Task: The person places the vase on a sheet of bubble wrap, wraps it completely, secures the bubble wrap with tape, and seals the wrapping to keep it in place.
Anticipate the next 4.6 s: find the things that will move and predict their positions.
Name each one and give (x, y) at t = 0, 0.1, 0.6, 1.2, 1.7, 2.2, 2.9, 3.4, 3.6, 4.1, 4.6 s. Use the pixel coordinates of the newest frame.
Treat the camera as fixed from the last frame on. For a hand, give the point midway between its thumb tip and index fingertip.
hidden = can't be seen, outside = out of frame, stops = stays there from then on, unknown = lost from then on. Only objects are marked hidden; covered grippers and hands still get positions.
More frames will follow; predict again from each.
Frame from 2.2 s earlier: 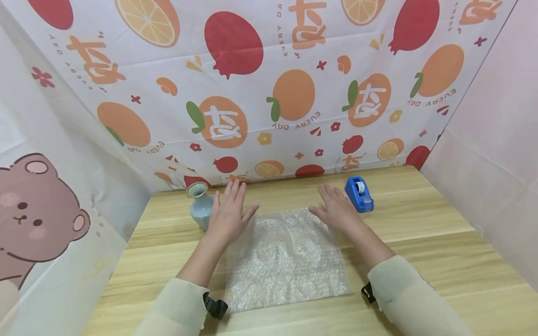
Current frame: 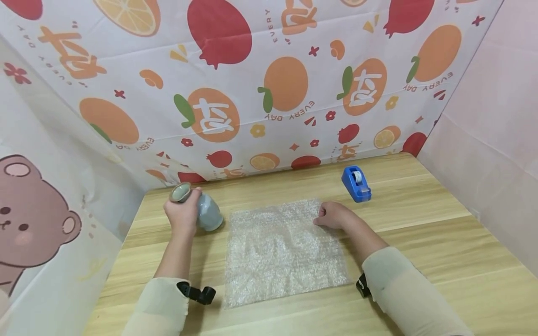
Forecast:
blue-grey ceramic vase: (203, 209) (204, 211) (228, 221) (253, 233) (264, 237) (261, 240) (258, 242) (267, 238) (270, 237) (272, 243) (272, 246)
clear bubble wrap sheet: (286, 251) (286, 251) (286, 251) (286, 251) (286, 251) (288, 244) (278, 230) stops
left hand: (181, 187) (181, 187) (205, 199) (232, 209) (246, 213) (244, 214) (238, 214) (241, 213) (241, 213) (235, 230) (236, 243)
right hand: (305, 221) (305, 221) (305, 217) (270, 226) (257, 233) (264, 244) (276, 243) (272, 232) (265, 240) (263, 244) (267, 244)

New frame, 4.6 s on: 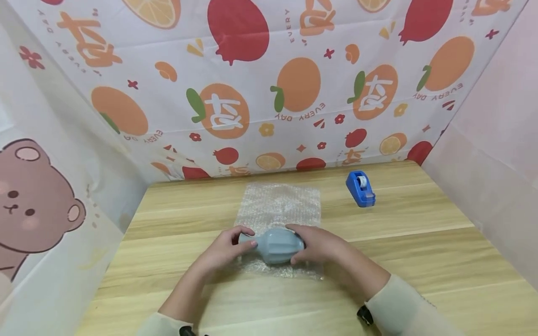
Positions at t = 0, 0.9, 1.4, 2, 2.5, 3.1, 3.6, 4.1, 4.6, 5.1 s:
blue-grey ceramic vase: (276, 245) (275, 220) (277, 221) (281, 221) (280, 221) (281, 220) (281, 219) (282, 218) (279, 217) (277, 214)
clear bubble wrap sheet: (280, 228) (271, 209) (273, 208) (273, 208) (274, 207) (274, 205) (274, 204) (271, 203) stops
left hand: (240, 241) (242, 220) (243, 221) (270, 222) (272, 226) (276, 226) (271, 224) (273, 220) (271, 216) (269, 213)
right hand: (272, 244) (276, 217) (277, 220) (278, 216) (300, 236) (298, 230) (300, 228) (291, 216) (274, 218) (270, 224)

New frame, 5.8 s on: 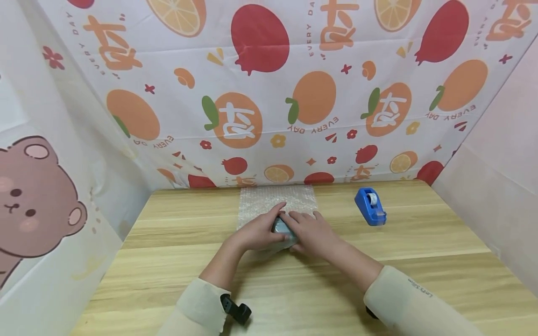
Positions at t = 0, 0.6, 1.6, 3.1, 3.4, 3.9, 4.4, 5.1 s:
blue-grey ceramic vase: (282, 228) (287, 231) (289, 235) (282, 236) (281, 237) (281, 239) (285, 237) (286, 235)
clear bubble wrap sheet: (277, 215) (281, 216) (288, 227) (287, 232) (286, 233) (287, 232) (289, 231) (291, 229)
left hand: (274, 220) (279, 230) (272, 239) (274, 234) (274, 235) (276, 216) (269, 243) (267, 250)
right hand: (270, 233) (273, 235) (275, 238) (270, 242) stops

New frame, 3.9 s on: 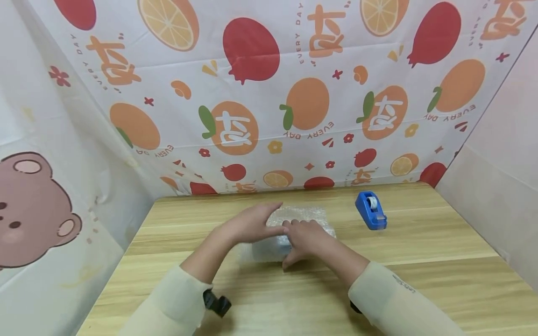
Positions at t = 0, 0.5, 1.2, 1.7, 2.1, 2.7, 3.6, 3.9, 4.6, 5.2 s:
blue-grey ceramic vase: (278, 244) (282, 242) (283, 240) (284, 235) (286, 237) (286, 234) (285, 234) (282, 234) (282, 239) (287, 238)
left hand: (272, 221) (266, 247) (264, 254) (267, 255) (270, 247) (267, 243) (268, 246) (265, 245) (263, 223) (277, 243)
right hand: (269, 250) (270, 251) (268, 249) (266, 238) (266, 224) (267, 213) (271, 238) stops

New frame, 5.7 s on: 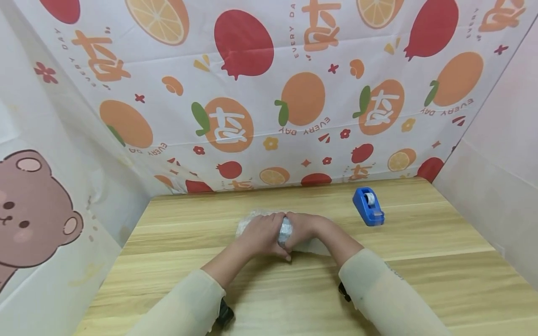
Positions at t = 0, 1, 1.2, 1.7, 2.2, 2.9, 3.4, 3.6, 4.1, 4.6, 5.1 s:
left hand: (274, 240) (274, 239) (274, 238) (274, 235) (278, 227) (276, 214) (277, 210) stops
right hand: (268, 240) (282, 235) (290, 229) (277, 234) (276, 232) (279, 231) (279, 228) (278, 227) (278, 226) (277, 227) (277, 234)

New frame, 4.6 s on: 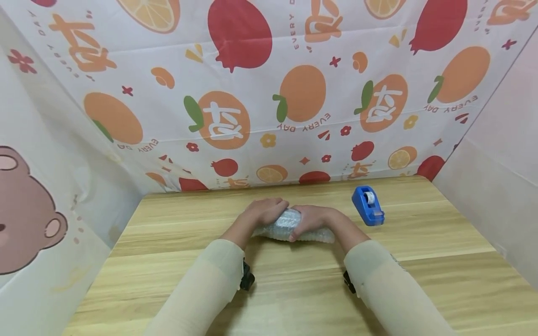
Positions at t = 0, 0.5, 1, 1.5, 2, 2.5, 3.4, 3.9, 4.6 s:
blue-grey ceramic vase: (285, 224) (285, 230) (285, 234) (285, 236) (285, 235) (284, 234) (284, 231) stops
clear bubble wrap sheet: (288, 226) (287, 232) (286, 236) (287, 237) (287, 237) (285, 235) (284, 233) stops
left hand: (273, 205) (273, 208) (271, 237) (260, 239) (260, 238) (260, 237) (261, 239) (262, 241) (264, 236)
right hand: (275, 228) (274, 235) (276, 242) (277, 243) (279, 243) (271, 235) (272, 233) stops

